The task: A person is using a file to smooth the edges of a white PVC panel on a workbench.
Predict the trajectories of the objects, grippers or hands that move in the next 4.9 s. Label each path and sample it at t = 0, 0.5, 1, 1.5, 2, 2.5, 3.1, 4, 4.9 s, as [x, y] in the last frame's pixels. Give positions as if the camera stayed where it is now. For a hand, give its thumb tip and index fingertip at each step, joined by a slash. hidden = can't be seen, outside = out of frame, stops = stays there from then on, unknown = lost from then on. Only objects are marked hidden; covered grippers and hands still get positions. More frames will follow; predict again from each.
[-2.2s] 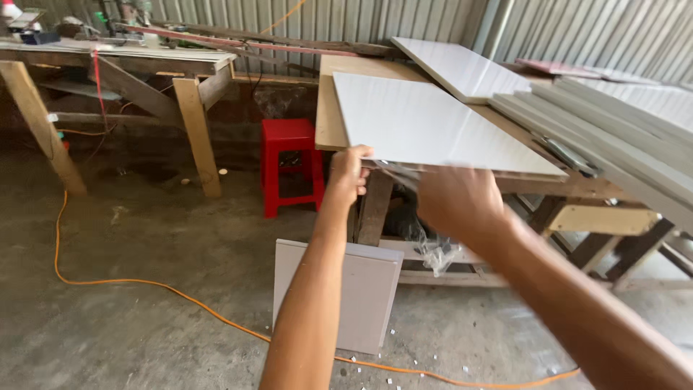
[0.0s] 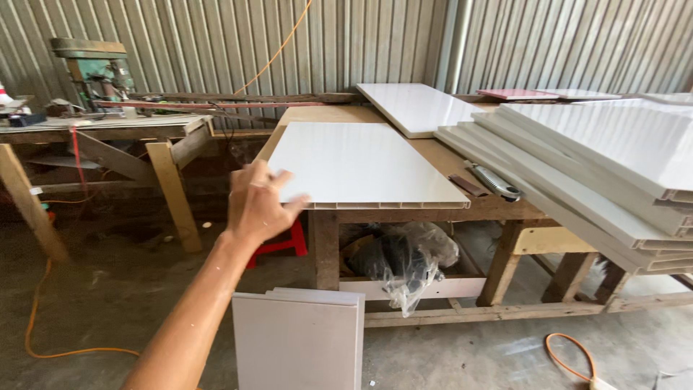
metal pliers: hidden hidden [501, 190] [450, 175] [453, 180] stops
silver and black utility knife: [493, 181] [493, 181] [493, 181] [498, 177] [504, 173] [508, 206] [430, 203] [358, 210] [355, 210]
left hand: [307, 202]/[289, 190] [317, 203]/[321, 199] [318, 211]/[321, 198] [323, 211]/[322, 198] [323, 212]/[319, 202] [303, 325]/[323, 319] [269, 183]/[267, 183] [336, 202]/[333, 202] [341, 206]/[332, 204]

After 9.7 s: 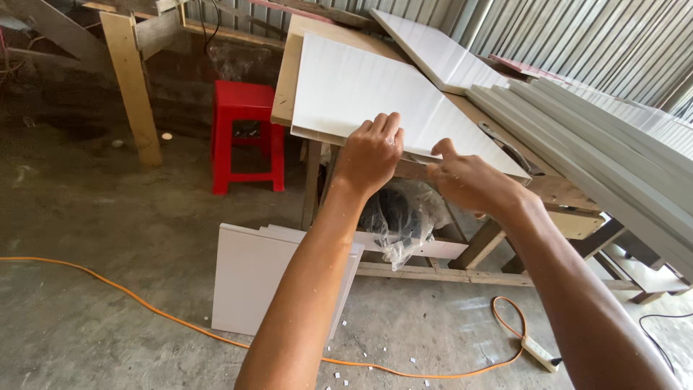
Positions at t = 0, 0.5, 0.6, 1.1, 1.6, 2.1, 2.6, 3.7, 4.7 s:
silver and black utility knife: [424, 163] [420, 167] [419, 166] [427, 163] [420, 166] [427, 160] [427, 158] [436, 167] [366, 157]
left hand: [393, 144]/[393, 146] [393, 142]/[394, 147] [393, 142]/[394, 147] [392, 144]/[393, 147] [393, 145]/[393, 147] [399, 149]/[394, 142] [403, 153]/[396, 143] [308, 134]/[318, 125] [324, 112]/[341, 137]
right hand: [432, 166]/[439, 159] [429, 176]/[438, 156] [431, 176]/[439, 155] [441, 165]/[444, 156] [426, 176]/[439, 153] [442, 170]/[444, 170] [437, 171]/[438, 169] [447, 176]/[446, 166] [373, 168]/[363, 148]

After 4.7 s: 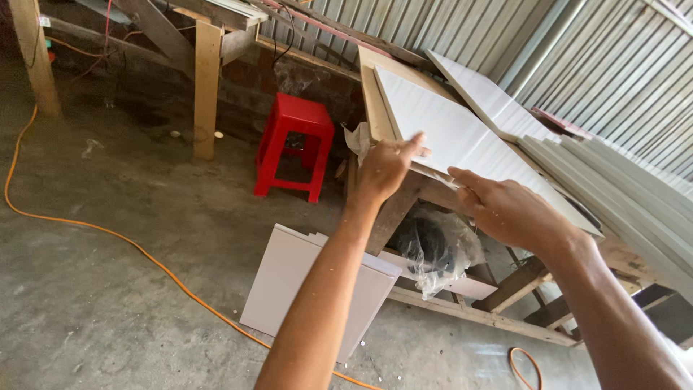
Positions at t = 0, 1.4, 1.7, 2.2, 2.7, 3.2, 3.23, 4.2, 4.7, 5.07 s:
silver and black utility knife: [455, 186] [436, 173] [437, 175] [442, 182] [433, 176] [430, 177] [430, 177] [437, 175] [441, 173] [441, 181]
left hand: [425, 141]/[428, 165] [417, 153]/[405, 140] stops
right hand: [464, 197]/[450, 178] [450, 191]/[444, 182] [439, 184]/[441, 179] [450, 193]/[440, 178] [444, 189]/[442, 175] [446, 188]/[442, 171] [446, 188]/[441, 171] [445, 184]/[451, 192] [450, 184]/[447, 178] [446, 189]/[446, 178]

